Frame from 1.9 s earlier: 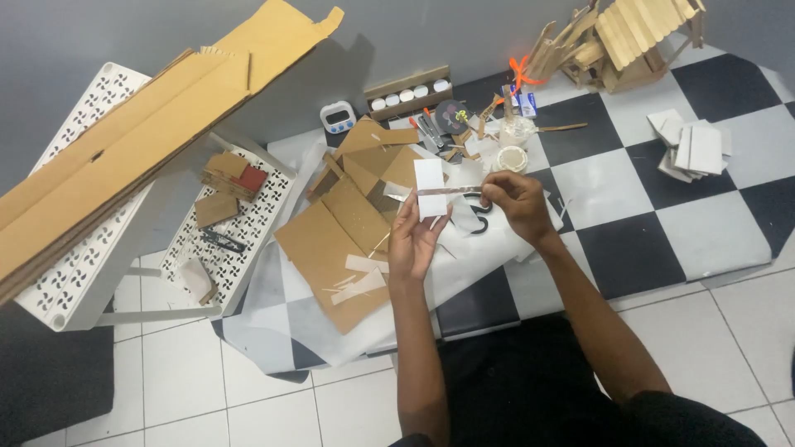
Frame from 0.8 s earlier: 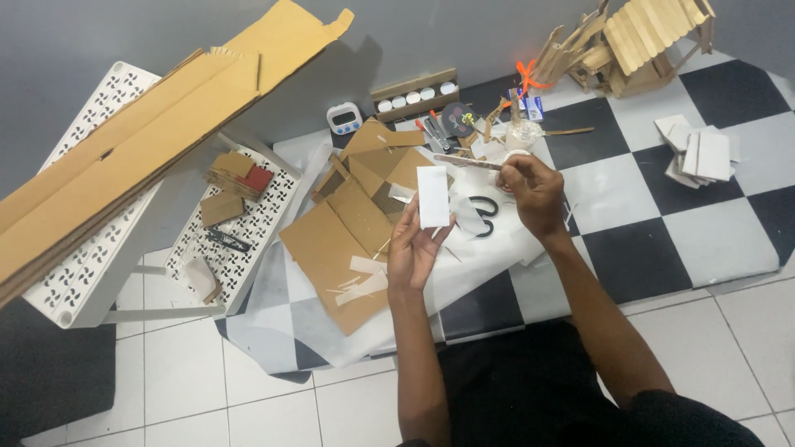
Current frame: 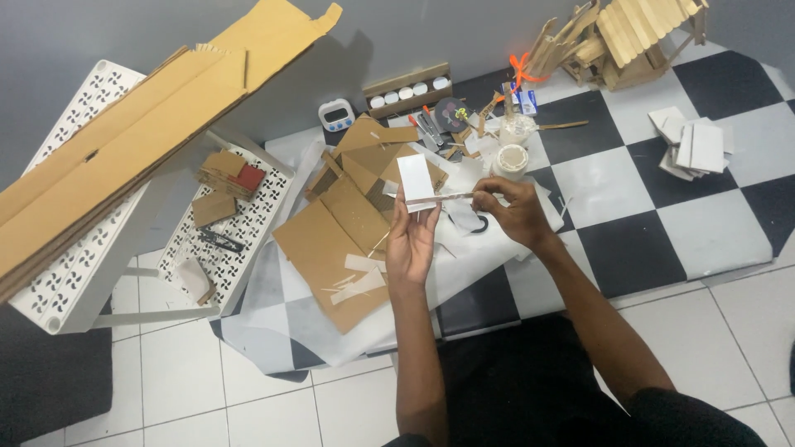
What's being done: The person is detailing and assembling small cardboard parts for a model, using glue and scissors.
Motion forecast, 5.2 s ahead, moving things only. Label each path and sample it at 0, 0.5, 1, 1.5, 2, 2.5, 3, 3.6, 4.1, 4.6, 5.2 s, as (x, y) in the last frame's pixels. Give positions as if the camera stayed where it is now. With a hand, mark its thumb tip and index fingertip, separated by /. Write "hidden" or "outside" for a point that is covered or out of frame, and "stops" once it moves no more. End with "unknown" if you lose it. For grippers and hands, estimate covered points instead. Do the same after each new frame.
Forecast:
small cardboard rectangle with one white face: (416, 183) (431, 186) (434, 188) (443, 190) (441, 190) (445, 194) (438, 189) stops
wooden glue spreader stick: (442, 199) (451, 170) (466, 159) (455, 179) (461, 179) (498, 137) (489, 165) (476, 156) (480, 150) (456, 185) (496, 148)
left hand: (402, 206)/(403, 182) (416, 209)/(417, 183) (416, 212)/(419, 187) (425, 212)/(429, 187) (422, 210)/(427, 187) (426, 214)/(432, 192) (421, 211)/(425, 188) stops
right hand: (472, 194)/(469, 193) (485, 167)/(483, 172) (503, 168)/(497, 171) (491, 177)/(488, 179) (498, 181)/(495, 182) (536, 147)/(531, 148) (529, 158)/(524, 157) (516, 159)/(515, 162) (517, 155)/(513, 156) (493, 179)/(492, 181) (536, 151)/(532, 152)

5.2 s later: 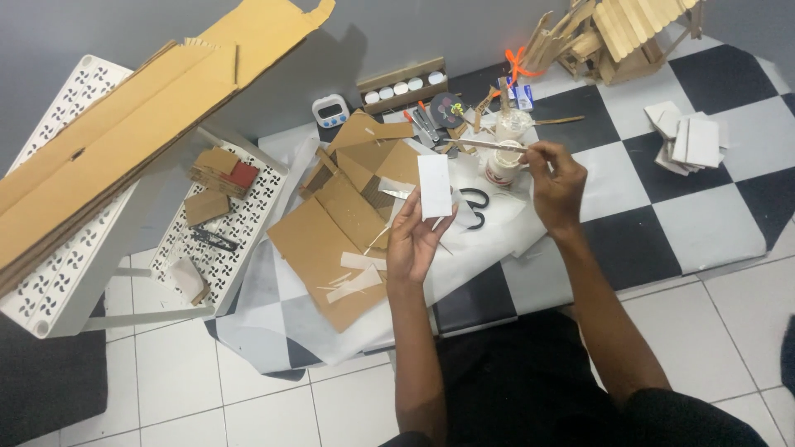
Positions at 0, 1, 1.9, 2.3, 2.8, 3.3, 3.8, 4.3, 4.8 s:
small cardboard rectangle with one white face: (435, 186) (435, 189) (414, 179) (398, 182) (416, 180) (431, 182) stops
wooden glue spreader stick: (492, 145) (528, 164) stops
small translucent white paper piece: (465, 211) (465, 211) (465, 211) (454, 218) (450, 190) (436, 188) (439, 181) stops
left hand: (418, 209)/(422, 185) (413, 204)/(422, 185) (390, 193)/(400, 183) (377, 191)/(384, 183) (397, 184)/(404, 179) (410, 180)/(420, 179) (416, 181)/(429, 177) (433, 184)/(431, 178) (444, 181)/(430, 175)
right hand: (532, 148)/(528, 149) (534, 168)/(532, 161) (475, 205)/(474, 199) (464, 220)/(466, 216) (458, 191)/(463, 181) (451, 185)/(456, 176) (450, 180)/(456, 173) (454, 190)/(458, 183) (452, 194)/(460, 183)

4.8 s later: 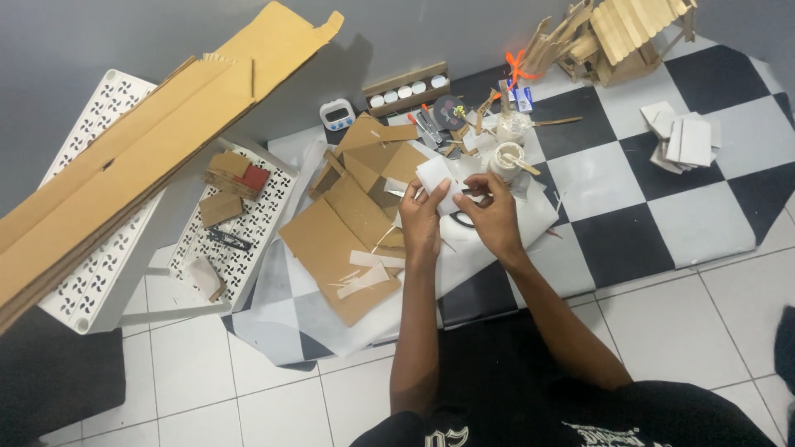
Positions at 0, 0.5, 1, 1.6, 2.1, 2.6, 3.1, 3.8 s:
small cardboard rectangle with one white face: (439, 185) (441, 187) (439, 187) (436, 186) (436, 178) (444, 200) (436, 182) (441, 183)
left hand: (446, 185)/(434, 178) (440, 177)/(431, 176) (432, 179)/(427, 176) (426, 174)/(423, 172) (422, 172)/(421, 169) (432, 199)/(419, 174) (427, 185)/(414, 172) (428, 182)/(420, 175)
right hand: (454, 197)/(463, 186) (450, 205)/(455, 194) (450, 204)/(452, 196) (451, 196)/(449, 192) (452, 198)/(452, 185) (456, 181)/(446, 169) (445, 201)/(443, 189) (452, 204)/(450, 192)

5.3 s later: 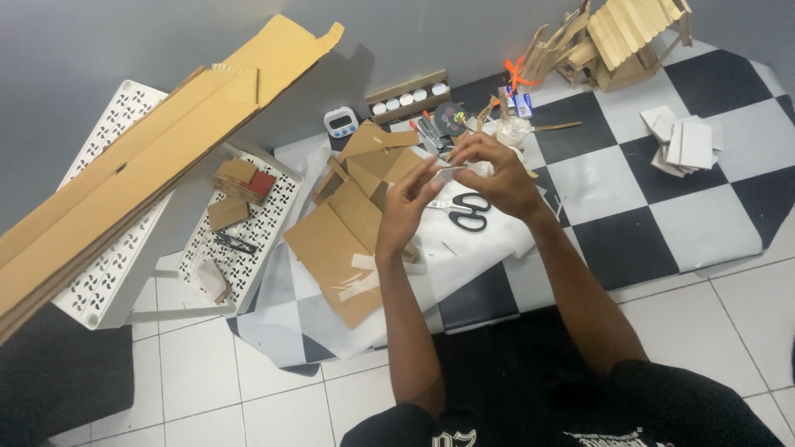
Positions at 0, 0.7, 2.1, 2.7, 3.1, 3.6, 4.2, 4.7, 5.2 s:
small cardboard rectangle with one white face: (450, 168) (404, 177) (403, 177) (407, 177) (409, 179) (411, 177) (413, 170) (429, 173) (434, 175)
left hand: (440, 185)/(436, 158) (419, 174)/(401, 175) (422, 172)/(402, 167) (427, 172)/(405, 165) (430, 172)/(409, 165) (431, 171)/(415, 166) (424, 182)/(420, 173) (439, 183)/(436, 176) (445, 183)/(443, 176)
right hand: (452, 178)/(451, 167) (476, 220)/(464, 195) (445, 235)/(441, 206) (447, 232)/(444, 203) (449, 231)/(448, 205) (451, 231)/(449, 209) (447, 239)/(439, 216) (450, 233)/(446, 210) (453, 227)/(449, 208)

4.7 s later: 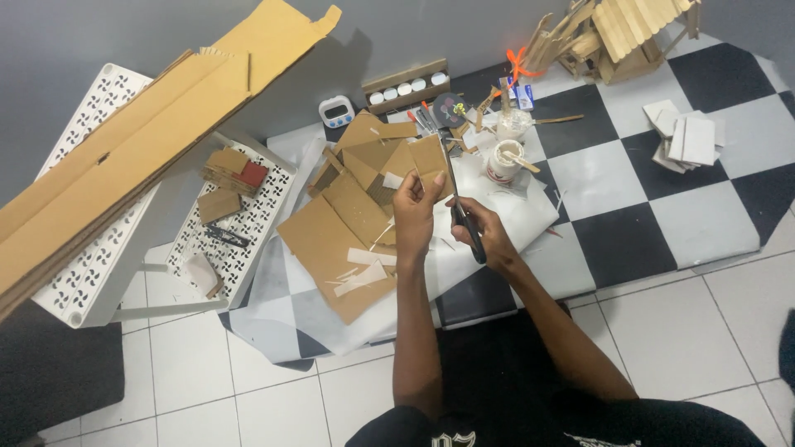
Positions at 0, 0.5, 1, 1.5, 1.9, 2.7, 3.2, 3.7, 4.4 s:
small cardboard rectangle with one white face: (430, 168) (435, 170) (438, 170) (442, 171) (447, 174) (417, 175) (398, 185) stops
black-handled scissors: (458, 205) (461, 203) (462, 200) (464, 197) (468, 192) (479, 189) (454, 206) (441, 218) (438, 217)
left hand: (440, 178)/(436, 171) (446, 179)/(444, 171) (449, 178)/(448, 171) (450, 181)/(449, 171) (454, 184)/(452, 173) (421, 185)/(412, 174) (397, 186)/(394, 188) (401, 188)/(389, 180) (402, 187)/(392, 188)
right hand: (451, 230)/(446, 206) (453, 224)/(450, 204) (454, 222)/(453, 201) (456, 216)/(451, 198) (457, 209)/(454, 189) (466, 206)/(468, 187) (447, 229)/(442, 203) (436, 244)/(428, 216) (432, 243)/(426, 215)

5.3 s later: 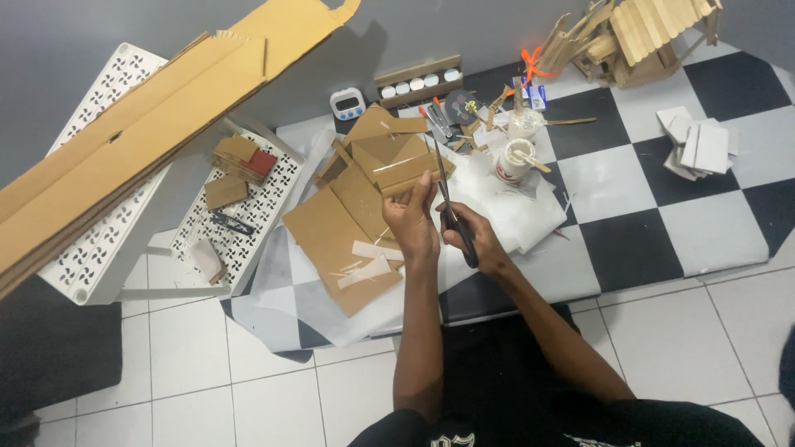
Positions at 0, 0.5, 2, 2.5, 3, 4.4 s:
small cardboard rectangle with one white face: (409, 175) (407, 175) (409, 182) (413, 180) (424, 180) (428, 180)
black-handled scissors: (450, 209) (452, 210) (455, 212) (448, 216) (456, 214) (466, 204)
left hand: (427, 175)/(405, 174) (428, 174)/(405, 172) (416, 182)/(409, 170) (424, 183)/(404, 167) (437, 183)/(417, 167) (435, 183)/(421, 169)
right hand: (441, 232)/(435, 209) (443, 233)/(443, 211) (454, 237)/(445, 210) (446, 245)/(438, 218) (451, 242)/(448, 217) (459, 220)/(457, 206)

